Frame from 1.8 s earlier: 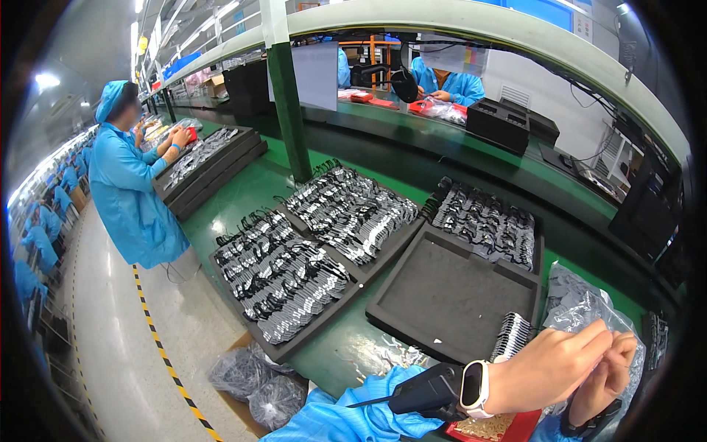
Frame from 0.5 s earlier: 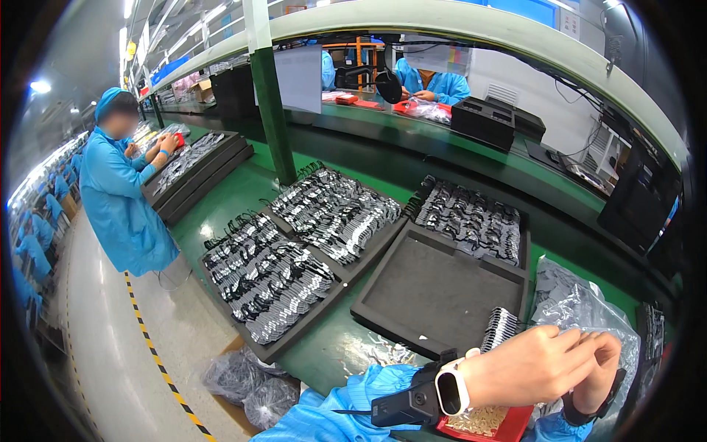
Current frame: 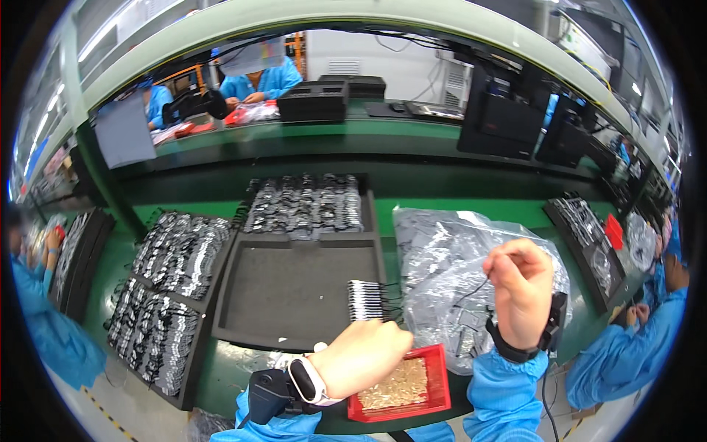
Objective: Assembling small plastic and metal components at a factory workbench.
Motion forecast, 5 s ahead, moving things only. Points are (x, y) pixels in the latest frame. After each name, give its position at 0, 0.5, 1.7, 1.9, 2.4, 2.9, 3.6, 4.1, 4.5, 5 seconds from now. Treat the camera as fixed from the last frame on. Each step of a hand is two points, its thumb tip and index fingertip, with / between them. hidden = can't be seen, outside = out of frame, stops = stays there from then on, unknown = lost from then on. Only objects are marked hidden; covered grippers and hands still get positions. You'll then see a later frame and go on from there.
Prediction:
black flex cable: (473, 291) (504, 285) (560, 294) (569, 295) (515, 313) (448, 327) (448, 345) (448, 349) (449, 315) (448, 271)
small gray plastic plate: hidden hidden hidden (461, 322) (428, 293) (430, 304) (434, 308) (436, 310) (432, 298) (427, 302)
left hand: (391, 355)/(390, 350) (405, 370)/(395, 363) (467, 332)/(471, 325) (457, 335)/(460, 322) (439, 302)/(414, 268) (440, 321)/(440, 266) (456, 317)/(442, 263) (446, 326)/(447, 275) (437, 313)/(439, 265) (428, 310)/(424, 282)
right hand: (496, 262)/(497, 255) (526, 258)/(524, 244) (616, 269)/(614, 255) (596, 267)/(597, 253) (470, 320)/(471, 307) (447, 331)/(450, 319) (447, 334)/(453, 323) (447, 334)/(453, 323) (444, 321)/(452, 282) (445, 308)/(454, 289)

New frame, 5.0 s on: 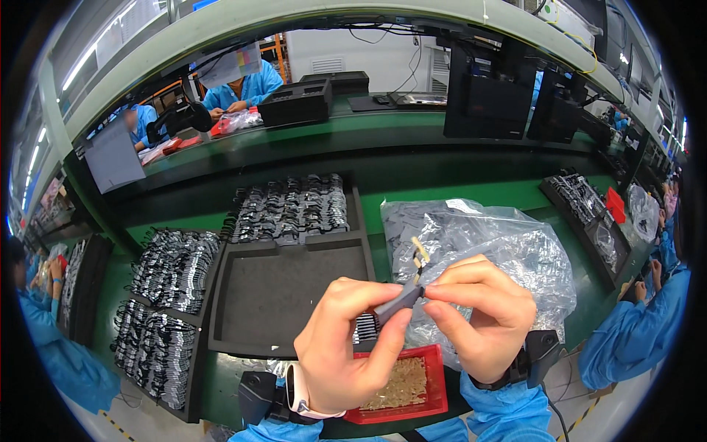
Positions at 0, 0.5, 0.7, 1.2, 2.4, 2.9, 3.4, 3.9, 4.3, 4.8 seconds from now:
black flex cable: (420, 269) (418, 280) (416, 288) (412, 298) (419, 299) (421, 285) (422, 285) (467, 268) (489, 263) (481, 267)
small gray plastic plate: (399, 304) (442, 311) (441, 318) (436, 330) (444, 316) (442, 308) (442, 310) (502, 262) (526, 261) (514, 267)
left hand: (402, 312)/(389, 284) (401, 312)/(410, 291) (399, 305)/(414, 286) (383, 300)/(391, 291) (377, 310)/(379, 299) (388, 311)/(405, 298) (386, 311)/(406, 300) (397, 346)/(396, 339) (392, 363)/(393, 358) (395, 358)/(390, 353)
right hand: (423, 308)/(428, 287) (433, 290)/(427, 283) (430, 298)/(422, 290) (425, 307)/(420, 298) (437, 293)/(428, 288) (438, 285)/(427, 279) (439, 288)/(425, 281) (504, 244)/(487, 238) (528, 243)/(513, 232) (514, 246)/(501, 240)

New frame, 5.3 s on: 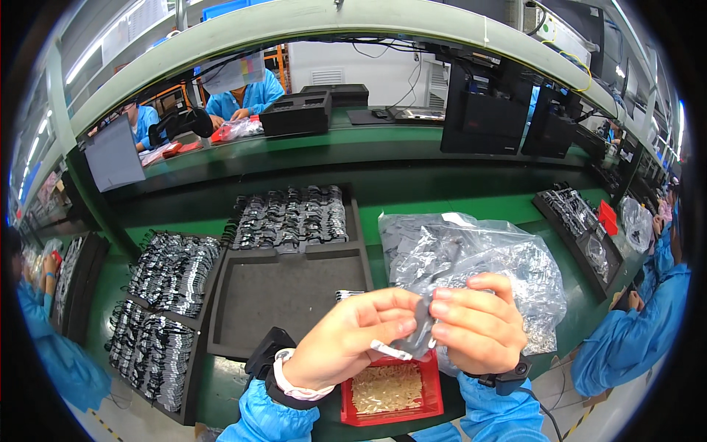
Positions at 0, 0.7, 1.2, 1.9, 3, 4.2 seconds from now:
small gray plastic plate: (413, 331) (399, 312) (406, 317) (386, 322) (399, 317) (418, 323)
left hand: (405, 318)/(427, 306) (388, 322)/(380, 296) (399, 328)/(390, 306) (396, 331)/(390, 309) (393, 335)/(391, 311) (399, 328)/(402, 317)
right hand: (429, 333)/(433, 327) (419, 331)/(417, 309) (421, 327)/(423, 313) (405, 338)/(412, 322) (410, 325)/(434, 272) (420, 324)/(416, 315)

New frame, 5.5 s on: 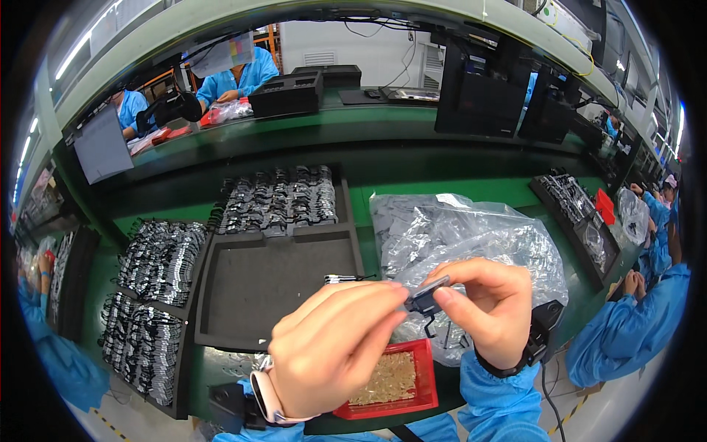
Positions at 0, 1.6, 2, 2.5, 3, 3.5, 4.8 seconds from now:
black flex cable: (429, 318) hidden (406, 353) hidden hidden hidden (367, 277)
small gray plastic plate: (426, 295) hidden (412, 329) (428, 318) (432, 328) (432, 304) (341, 277)
left hand: (393, 314)/(398, 292) (381, 330)/(412, 316) (410, 323)/(414, 287) (400, 329)/(412, 303) (400, 334)/(408, 319) (396, 337)/(416, 317) (317, 279)/(330, 270)
right hand: (434, 296)/(431, 280) (421, 323)/(418, 321) (416, 329)/(419, 318) (420, 324)/(422, 311) (413, 330)/(419, 322) (416, 315)/(415, 307) (520, 276)/(507, 218)

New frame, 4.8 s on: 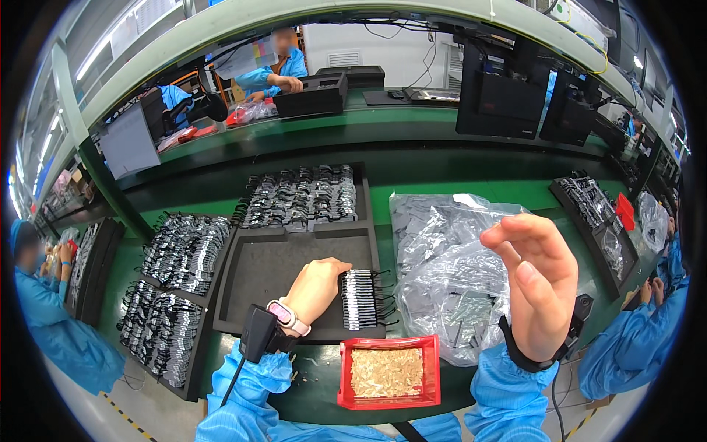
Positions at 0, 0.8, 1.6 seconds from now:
left hand: (335, 274)/(348, 266) (339, 270)/(346, 264) (276, 327)/(276, 322)
right hand: (518, 274)/(508, 216) (507, 282)/(498, 233) (530, 277)/(510, 226)

